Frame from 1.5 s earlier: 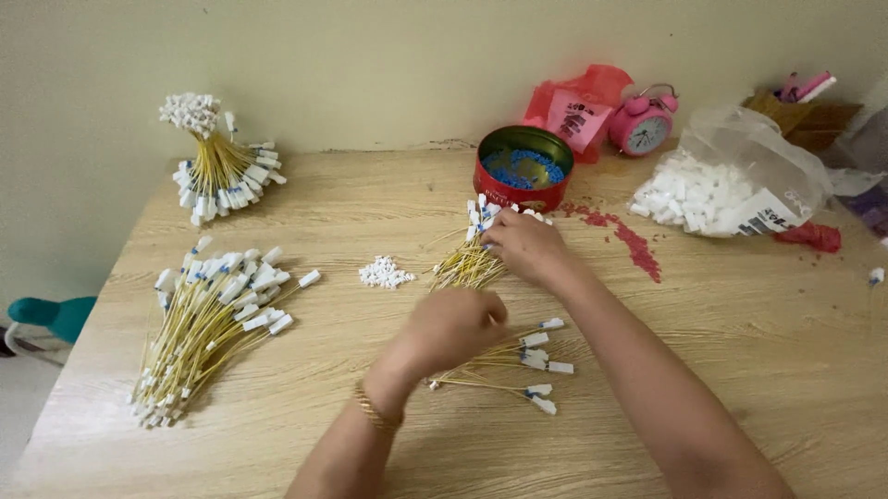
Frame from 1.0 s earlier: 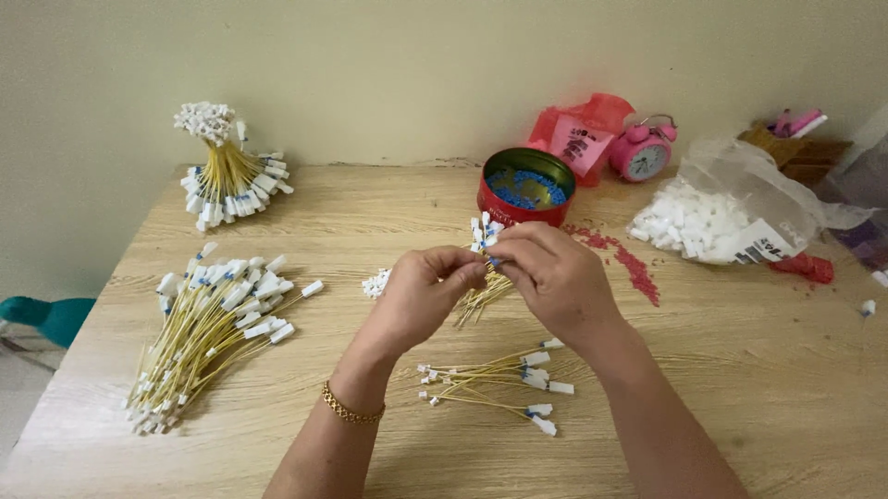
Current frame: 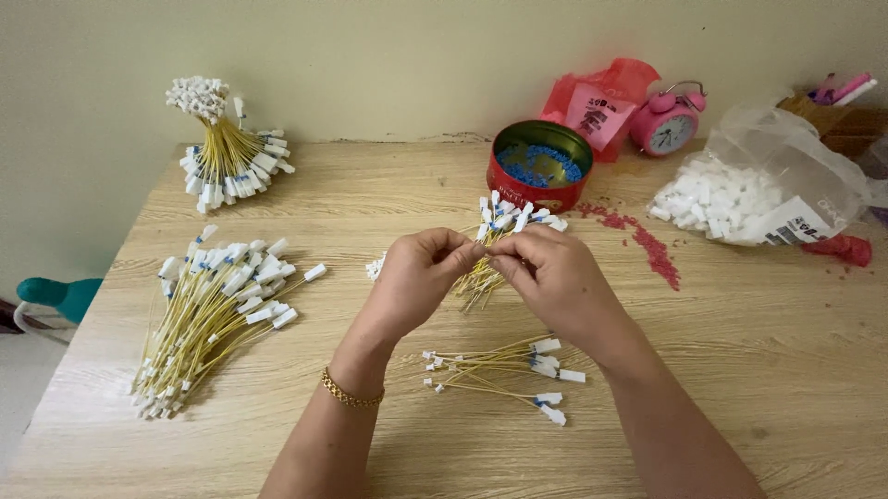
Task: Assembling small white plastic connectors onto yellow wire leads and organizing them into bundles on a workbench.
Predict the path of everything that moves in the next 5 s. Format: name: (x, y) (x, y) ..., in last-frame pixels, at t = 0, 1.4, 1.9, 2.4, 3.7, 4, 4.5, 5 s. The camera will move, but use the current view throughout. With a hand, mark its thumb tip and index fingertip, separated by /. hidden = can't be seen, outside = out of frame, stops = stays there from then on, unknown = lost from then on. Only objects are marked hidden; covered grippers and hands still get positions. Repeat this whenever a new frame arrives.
yellow wire lead with white and blue plug: (493, 249) (498, 242) (492, 244) (505, 259) (495, 273) (494, 271) (486, 279) (487, 281)
left hand: (477, 249)/(478, 256) (479, 237)/(491, 242) (479, 238)/(484, 251) (418, 280)/(416, 265) (450, 274)/(462, 259) (454, 275)/(463, 261) (461, 282)/(472, 268) (466, 288)/(472, 273)
right hand: (493, 261)/(490, 250) (507, 240)/(503, 251) (502, 247)/(503, 250) (499, 255)/(502, 266) (495, 272)/(499, 284) (493, 274)/(496, 282) (490, 278)/(498, 289) (491, 278)/(498, 291)

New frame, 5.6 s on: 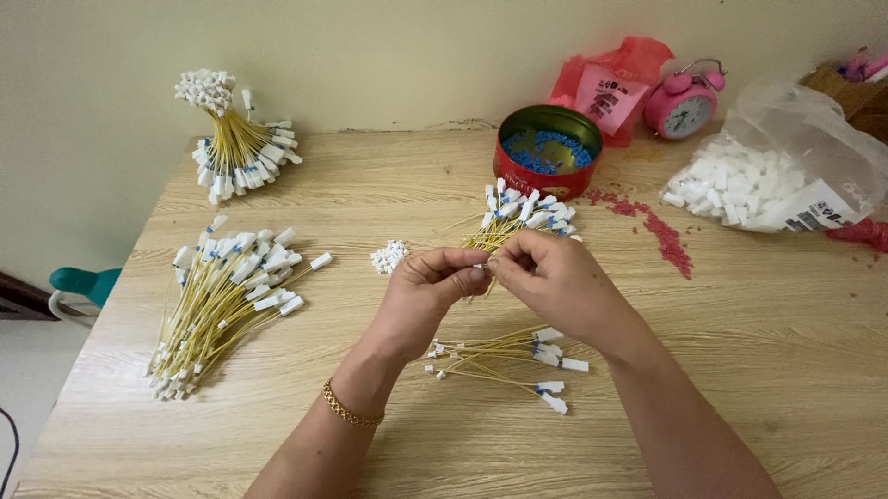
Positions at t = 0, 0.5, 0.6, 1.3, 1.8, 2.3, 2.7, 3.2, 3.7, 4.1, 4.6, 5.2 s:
yellow wire lead with white and blue plug: (491, 265) (491, 262) (492, 259) (491, 263) (516, 324) stops
yellow wire lead with white and blue plug: hidden hidden hidden hidden hidden (482, 201) (489, 223) stops
small white plastic connector: (477, 266) (480, 264) (479, 263) (471, 299) (466, 324) stops
left hand: (477, 273)/(486, 259) (472, 265)/(483, 256) (473, 265)/(484, 257) (471, 269)/(480, 261) (428, 244)/(436, 228) (423, 221)/(413, 196) (473, 234)/(476, 236) (475, 233)/(478, 240) (465, 226)/(477, 228) (470, 230)/(479, 231) (472, 226)/(477, 234) (474, 227)/(482, 226)
right hand: (492, 264)/(501, 276) (490, 262)/(491, 273) (487, 261)/(490, 273) (483, 265)/(486, 276) (512, 203)/(503, 194) (517, 190)/(517, 181) (508, 222)/(503, 204) (491, 237)/(489, 213) (499, 229)/(498, 230) (500, 231)/(495, 238) (491, 237)/(490, 237) (498, 230)/(496, 238)

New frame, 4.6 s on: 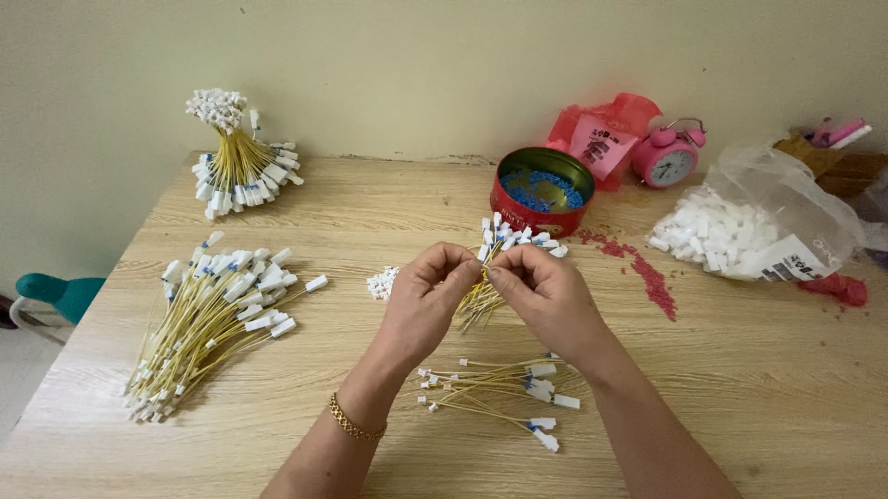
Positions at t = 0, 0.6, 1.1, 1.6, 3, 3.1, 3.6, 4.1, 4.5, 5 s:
yellow wire lead with white and blue plug: (490, 269) (494, 265) (498, 265) (497, 267) (506, 272) (506, 272) (488, 286) stops
small white plastic connector: hidden hidden hidden hidden hidden hidden (453, 276) (466, 287) (472, 288) (477, 293)
left hand: (474, 265)/(479, 272) (477, 266)/(484, 265) (472, 259)/(486, 265) (476, 262)/(489, 273) (425, 300)/(420, 296) (426, 302)/(420, 295) (449, 283)/(449, 274) (456, 291)/(460, 280) (458, 292)/(465, 281) (464, 295)/(468, 285)
right hand: (493, 275)/(491, 276) (499, 270)/(496, 277) (504, 268)/(501, 274) (501, 268)/(499, 277) (506, 273)/(511, 282) (508, 271)/(513, 278) (488, 288)/(490, 297) stops

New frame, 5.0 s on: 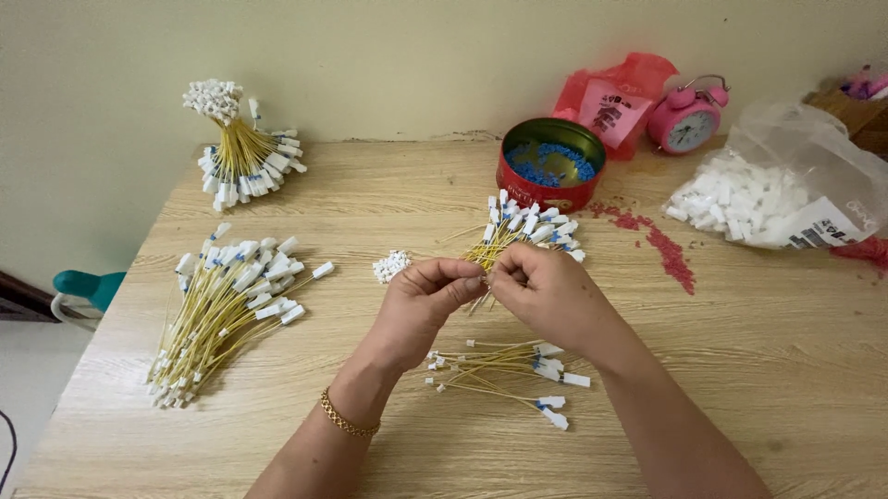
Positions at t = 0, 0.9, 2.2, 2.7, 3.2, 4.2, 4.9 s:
yellow wire lead with white and blue plug: (493, 279) (516, 347) (502, 354) stops
small white plastic connector: (483, 280) hidden (449, 355) stops
left hand: (471, 281)/(475, 272) (459, 360)/(460, 351) (453, 268)/(464, 280) (468, 271)/(475, 275) (456, 266)/(461, 282) (465, 266)/(475, 266) (464, 263)/(468, 264)
right hand: (492, 280)/(502, 287) (497, 221)/(480, 220) (524, 263)/(521, 278) (518, 258)/(510, 249) (540, 231)/(544, 202) (495, 267)/(493, 273) (490, 266)/(487, 271)

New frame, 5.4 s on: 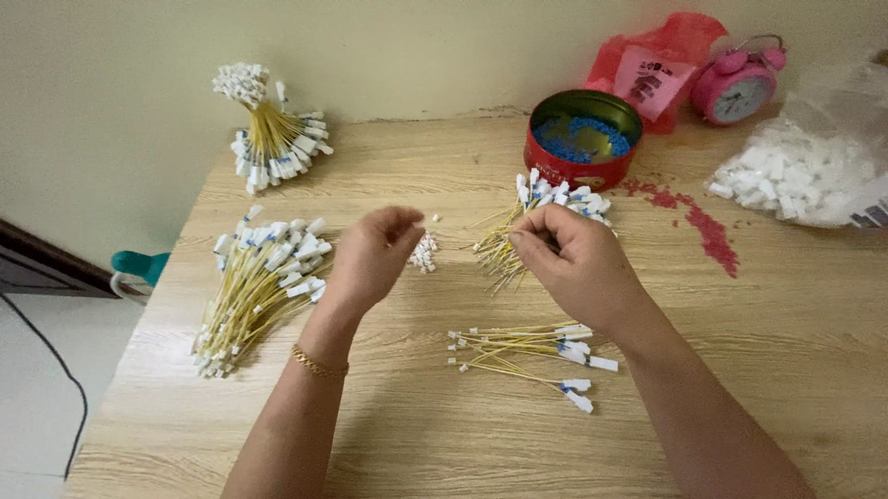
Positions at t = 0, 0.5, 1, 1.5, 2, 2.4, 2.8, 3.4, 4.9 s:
yellow wire lead with white and blue plug: (515, 236) (515, 237) (516, 238) (515, 241) (505, 248) (506, 248) (508, 252) (504, 253) (528, 323)
small white plastic connector: hidden hidden hidden hidden (491, 247) (490, 246) (495, 252) (495, 253) (473, 325)
left hand: (421, 232)/(418, 221) (435, 221)/(429, 210) (441, 218)/(439, 202) (464, 219)/(460, 217) (478, 253)/(482, 244) (478, 251)/(485, 240) (482, 256)/(488, 246) (483, 255)/(489, 246) (491, 252)/(494, 241)
right hand: (515, 238)/(515, 245) (517, 238)/(519, 248) (517, 239)/(517, 247) (517, 242)/(516, 252) (510, 249)/(510, 257) (511, 249)/(515, 258) (505, 250)/(514, 257) (503, 254)/(506, 261) (600, 267)/(613, 253)

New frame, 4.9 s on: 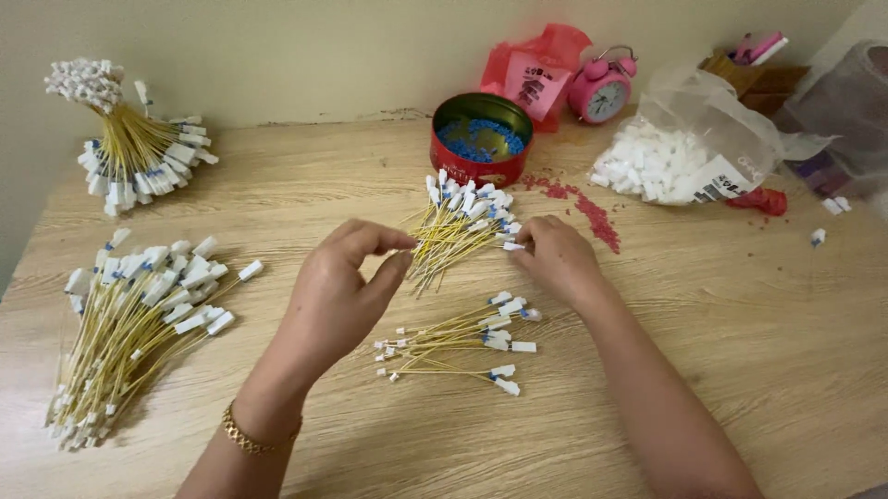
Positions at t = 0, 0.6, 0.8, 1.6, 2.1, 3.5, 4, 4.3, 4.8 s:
yellow wire lead with white and blue plug: hidden (478, 231) (456, 231) (438, 226) (446, 217) stops
left hand: (407, 256)/(409, 245) (425, 227)/(423, 208) (451, 243)/(443, 216) (424, 232)/(428, 238) (411, 215)/(431, 219) (428, 221)/(441, 222) (427, 222)/(437, 224) (424, 223)/(439, 227) (417, 218)/(438, 226)
right hand: (512, 258)/(521, 243) (520, 225)/(516, 211) (475, 229)/(478, 213) (441, 232)/(441, 208) (456, 222)/(458, 226) (454, 228)/(454, 231) stops

